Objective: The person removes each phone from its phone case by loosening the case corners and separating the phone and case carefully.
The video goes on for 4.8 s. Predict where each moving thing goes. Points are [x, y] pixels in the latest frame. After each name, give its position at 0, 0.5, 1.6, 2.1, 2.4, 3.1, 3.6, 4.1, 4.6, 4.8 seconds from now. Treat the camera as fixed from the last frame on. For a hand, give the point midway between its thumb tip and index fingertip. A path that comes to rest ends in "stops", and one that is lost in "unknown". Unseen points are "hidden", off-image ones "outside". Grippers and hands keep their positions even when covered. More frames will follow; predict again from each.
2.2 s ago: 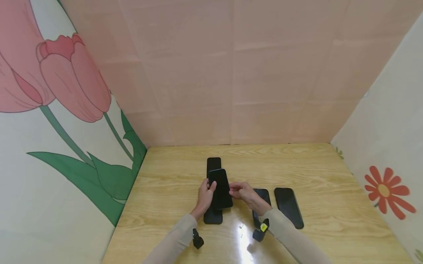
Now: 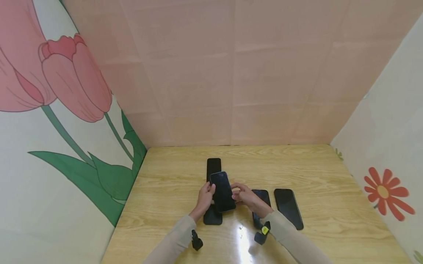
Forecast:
black smartphone: [223, 191] [223, 191] [235, 176] [235, 173] stops
dark navy phone case: [221, 193] [219, 194] [215, 199] [215, 201] [217, 202] [221, 204] [221, 205] [221, 204] [224, 204] [225, 205]
left hand: [223, 184] [222, 183] [217, 187] [217, 188] [218, 188] [223, 191] [223, 191] [224, 191] [226, 191] [228, 191]
right hand: [239, 193] [239, 192] [249, 178] [250, 174] [249, 173] [251, 172] [250, 172] [251, 173] [252, 175] [253, 177]

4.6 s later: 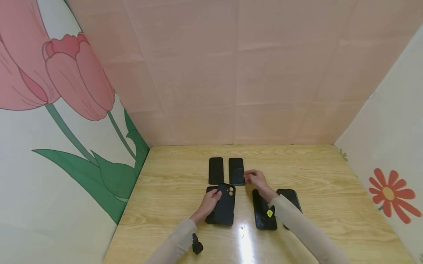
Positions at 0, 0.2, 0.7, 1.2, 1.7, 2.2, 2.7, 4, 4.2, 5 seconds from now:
dark navy phone case: [225, 204] [225, 204] [229, 202] [235, 201] [238, 202] [238, 210] stops
left hand: [228, 191] [230, 191] [234, 193] [241, 194] stops
right hand: [255, 175] [255, 177] [256, 181] [264, 182] [270, 182] [271, 182] [271, 183] [275, 197] stops

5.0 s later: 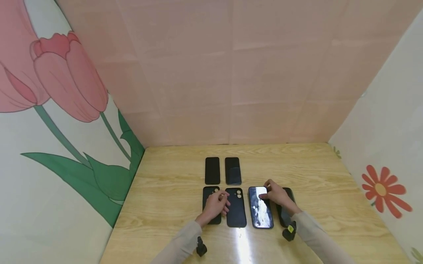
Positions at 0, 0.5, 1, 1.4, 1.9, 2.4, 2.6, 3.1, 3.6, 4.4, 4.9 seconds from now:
black smartphone with silver edge: [260, 207] [261, 207] [262, 207] [259, 203] [251, 200] [242, 199] [238, 198] [234, 195] [234, 197] [232, 198] [228, 191]
black phone case: [260, 208] [261, 208] [262, 208] [259, 205] [251, 201] [242, 201] [238, 200] [234, 196] [234, 199] [232, 200] [228, 193]
left hand: [236, 196] [236, 196] [235, 196] [236, 196] [237, 193] [241, 190] [241, 191] [238, 188] [237, 190] [234, 192] [230, 186]
right hand: [270, 192] [273, 189] [274, 186] [272, 183] [265, 180] [256, 179] [253, 178] [247, 178] [249, 182] [245, 186] [242, 187]

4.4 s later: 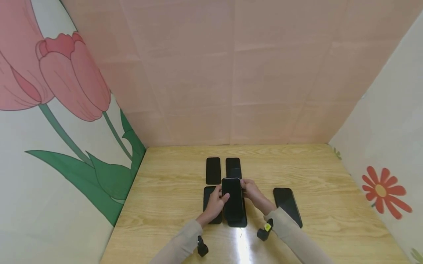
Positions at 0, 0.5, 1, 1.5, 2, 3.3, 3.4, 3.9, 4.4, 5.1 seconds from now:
black smartphone with silver edge: [233, 198] [229, 191] [228, 185] [229, 185] [227, 188] [227, 189] [227, 189] [229, 191] stops
black phone case: [233, 199] [229, 193] [228, 187] [228, 187] [226, 189] [226, 190] [226, 190] [227, 193] [226, 193] [221, 198]
left hand: [235, 192] [231, 186] [229, 182] [228, 182] [229, 183] [228, 184] [229, 184] [230, 185] [229, 186] [225, 185]
right hand: [246, 186] [243, 187] [245, 191] [245, 193] [244, 192] [245, 196] stops

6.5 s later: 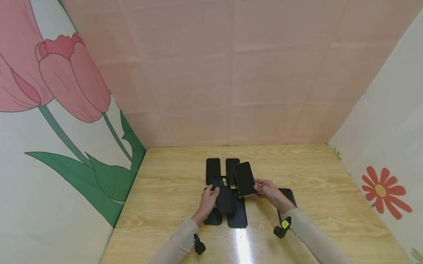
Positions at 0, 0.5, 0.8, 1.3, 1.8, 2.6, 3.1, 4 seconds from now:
black smartphone with silver edge: [245, 179] [251, 173] stops
black phone case: [224, 196] [225, 196] [226, 197] [227, 198] [227, 199] [228, 199] [228, 199] [234, 200]
left hand: [223, 186] [224, 187] [226, 188] [228, 188] [229, 189] [229, 190] [230, 190] [237, 189]
right hand: [261, 183] [267, 178] [268, 175] [270, 174] [272, 176] [272, 177] [274, 176] [274, 181]

